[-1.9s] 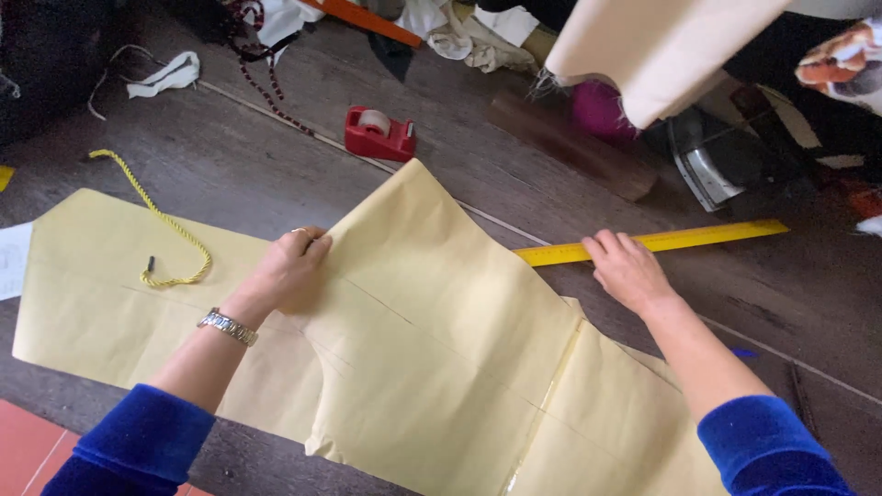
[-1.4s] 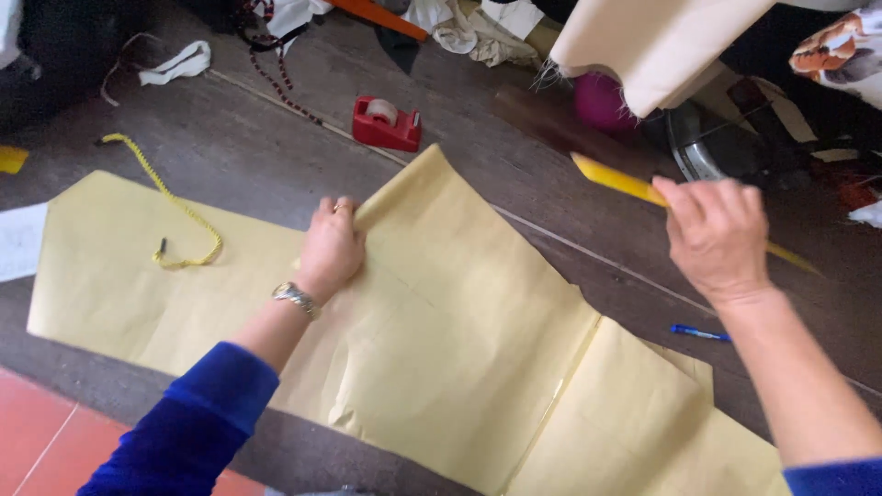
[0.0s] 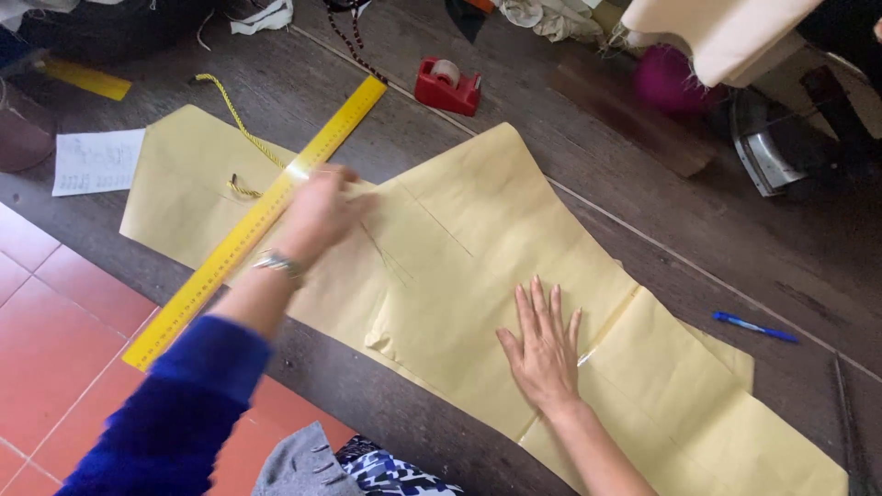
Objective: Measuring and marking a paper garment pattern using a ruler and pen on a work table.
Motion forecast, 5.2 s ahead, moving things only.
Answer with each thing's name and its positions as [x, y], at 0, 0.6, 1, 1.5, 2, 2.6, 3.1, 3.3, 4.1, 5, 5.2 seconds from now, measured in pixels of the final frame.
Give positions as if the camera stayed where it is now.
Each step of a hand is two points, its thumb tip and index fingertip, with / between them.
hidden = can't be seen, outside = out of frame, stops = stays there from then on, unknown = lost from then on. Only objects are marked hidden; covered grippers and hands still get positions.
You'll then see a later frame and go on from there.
taped tan paper pattern with curled end: [565, 331] [569, 349] [571, 327] [572, 330] [563, 336] stops
long yellow ruler: [262, 216] [262, 216] [262, 216] [262, 216] [262, 216] [261, 205] [257, 301] [265, 346] stops
left hand: [374, 204]/[355, 184] [450, 208]/[450, 195] [398, 196]/[401, 179] [406, 202]/[409, 182] [352, 147]/[356, 133] [294, 200]/[269, 178] [271, 304]/[271, 257] [286, 330]/[295, 290] [291, 328]/[296, 298] [294, 322]/[299, 295] [295, 321]/[300, 295]
right hand: [498, 331]/[515, 289] [508, 346]/[523, 299] [528, 341]/[532, 311] [409, 252]/[421, 215] [402, 246]/[419, 212] [405, 241]/[407, 212] [406, 249]/[407, 212] [403, 249]/[422, 205] stops

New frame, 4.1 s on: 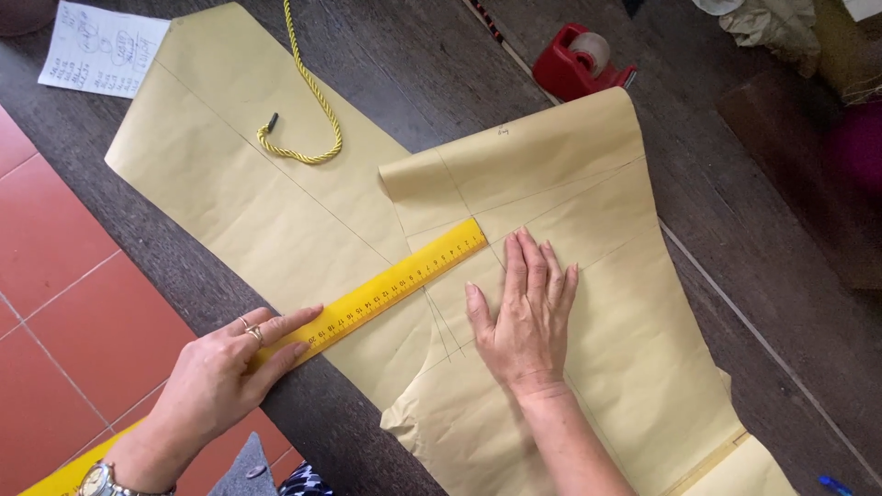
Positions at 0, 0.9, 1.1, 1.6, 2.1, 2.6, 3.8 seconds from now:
long yellow ruler: [255, 365] [249, 366] [248, 367] [246, 369] [222, 393] [206, 421] [203, 430]
left hand: [296, 348]/[313, 307] [302, 345]/[317, 306] [303, 345]/[319, 306] [301, 345]/[318, 307] [309, 350]/[322, 312] [302, 363]/[320, 322] [304, 364]/[321, 326]
right hand: [470, 288]/[511, 238] [471, 289]/[509, 238] [471, 288]/[508, 239] [470, 288]/[507, 239] [471, 291]/[505, 243] [539, 354]/[581, 305] [531, 363]/[573, 312]

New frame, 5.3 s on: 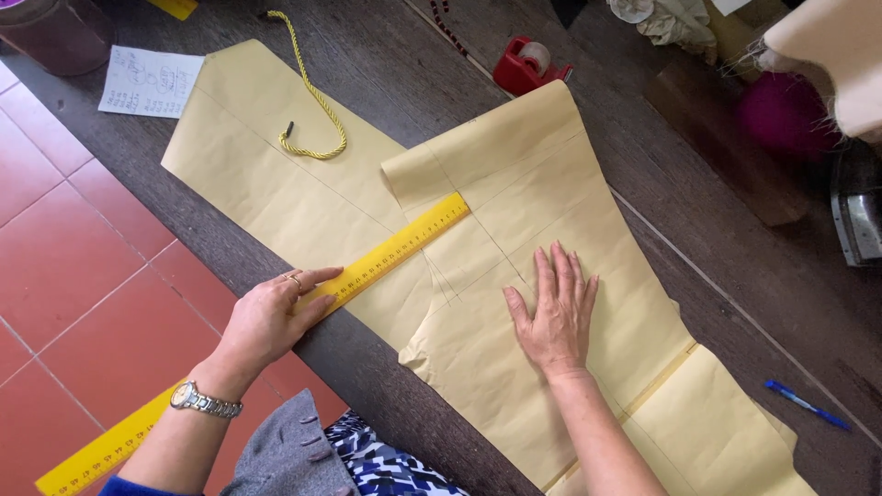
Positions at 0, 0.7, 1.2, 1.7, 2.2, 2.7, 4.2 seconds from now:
taped tan paper pattern with curled end: [586, 372] [586, 372] [582, 370] [561, 377] [552, 385] [558, 389] [556, 364]
long yellow ruler: [262, 338] [262, 339] [286, 325] [379, 225] [492, 199] [486, 234] [461, 260]
left hand: [328, 299]/[339, 272] [329, 300]/[337, 272] [332, 300]/[341, 269] [406, 215]/[402, 169] [522, 150]/[529, 107] [508, 209]/[521, 178] [415, 319]/[405, 314]
right hand: [507, 290]/[538, 250] [507, 289]/[538, 251] [503, 290]/[535, 255] [523, 277]/[546, 253] [570, 275]/[578, 260] [549, 286]/[558, 266] [586, 255]/[563, 243]

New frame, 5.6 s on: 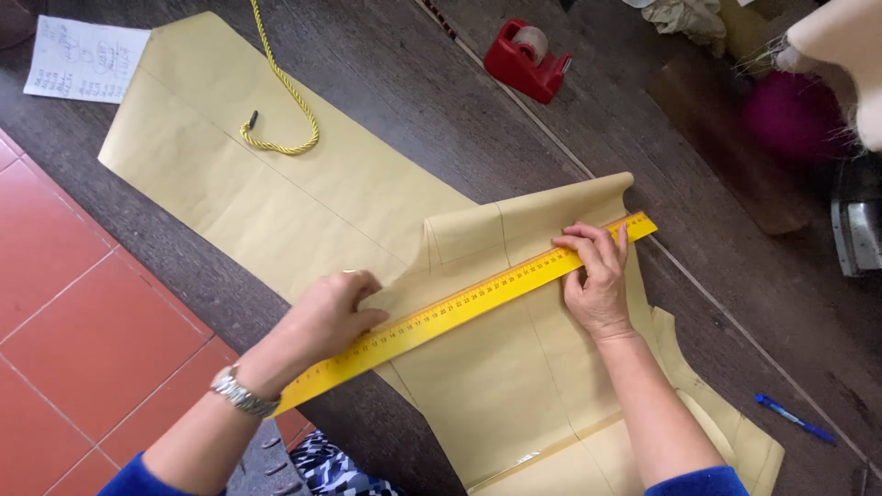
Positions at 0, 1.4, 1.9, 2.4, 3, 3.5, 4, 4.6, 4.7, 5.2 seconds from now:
taped tan paper pattern with curled end: [551, 379] [549, 369] [517, 348] [508, 338] stops
long yellow ruler: [455, 310] [457, 310] [412, 308] [403, 305] [421, 294] [423, 291] [421, 292] [411, 296] stops
left hand: [382, 318]/[378, 297] [493, 208]/[484, 202] [383, 150]/[392, 131] [331, 364]/[330, 336] [328, 354]/[328, 343] [327, 355]/[331, 343] [328, 354]/[329, 343] [329, 351]/[342, 331] [320, 353]/[343, 333] [316, 358]/[344, 335]
right hand: [571, 262]/[556, 247] [508, 285]/[540, 231] [486, 268]/[530, 213] [494, 255]/[524, 209] [498, 250]/[547, 205] [500, 248]/[547, 203] [500, 248]/[546, 202] [500, 250]/[542, 204] stops

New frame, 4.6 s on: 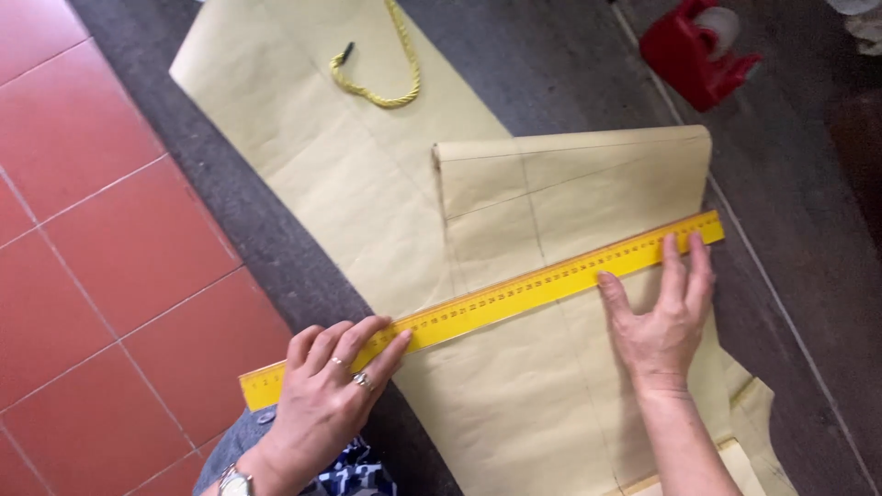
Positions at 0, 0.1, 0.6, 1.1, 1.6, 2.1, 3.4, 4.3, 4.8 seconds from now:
long yellow ruler: [489, 307] [486, 308] [486, 307] [487, 308] [478, 311] [467, 313] [477, 315] [492, 303] [491, 298]
blue pen: outside outside outside outside outside outside outside [663, 474] [484, 418]
left hand: [386, 351]/[406, 333] [375, 350]/[406, 336] [369, 354]/[406, 336] [373, 354]/[407, 336] [376, 360]/[409, 335] [385, 347]/[406, 329] [435, 309]/[567, 280] [439, 316]/[569, 282] [486, 285]/[552, 279]

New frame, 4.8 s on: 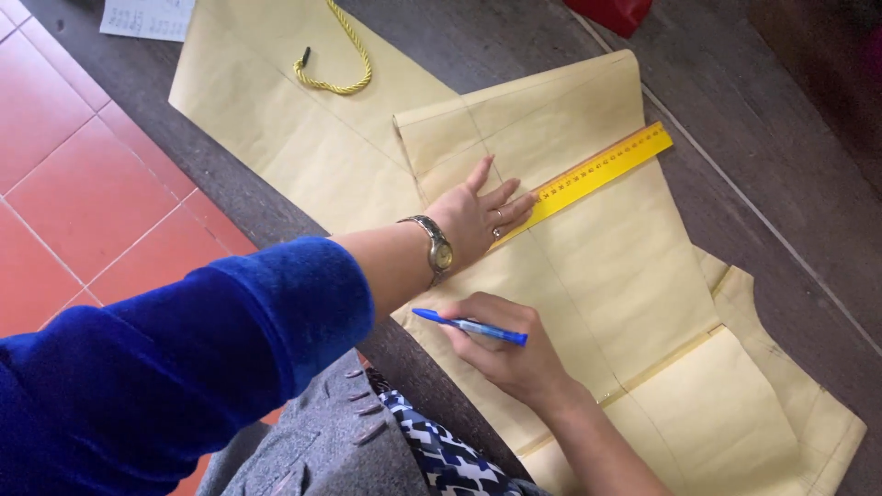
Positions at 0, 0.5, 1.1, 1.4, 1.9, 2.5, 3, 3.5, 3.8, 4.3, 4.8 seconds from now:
long yellow ruler: [475, 245] [478, 249] [478, 248] [479, 249] [480, 248] [473, 253] [476, 252] [468, 257] [497, 244] [514, 233] [509, 239]
blue pen: [470, 327] [435, 331] [438, 331] [467, 314] [430, 344] [597, 244] [530, 279] [683, 184] [604, 242] [708, 166] [760, 188]
left hand: [468, 234]/[526, 217] [477, 229]/[526, 214] [476, 231]/[522, 217] [477, 232]/[523, 217] [479, 237]/[528, 217] [471, 231]/[521, 219] [494, 214]/[552, 204] [482, 224]/[555, 202] [531, 203]/[582, 193] [540, 193]/[599, 183] [536, 203]/[597, 187]
right hand: [444, 330]/[441, 316] [408, 330]/[400, 318] [414, 332]/[402, 321] [441, 315]/[435, 304] [416, 344]/[406, 327] [559, 235]/[558, 231] [503, 278]/[500, 269] [639, 185]/[639, 178] [572, 237]/[570, 229] [665, 165]/[664, 160] [725, 177]/[714, 160]

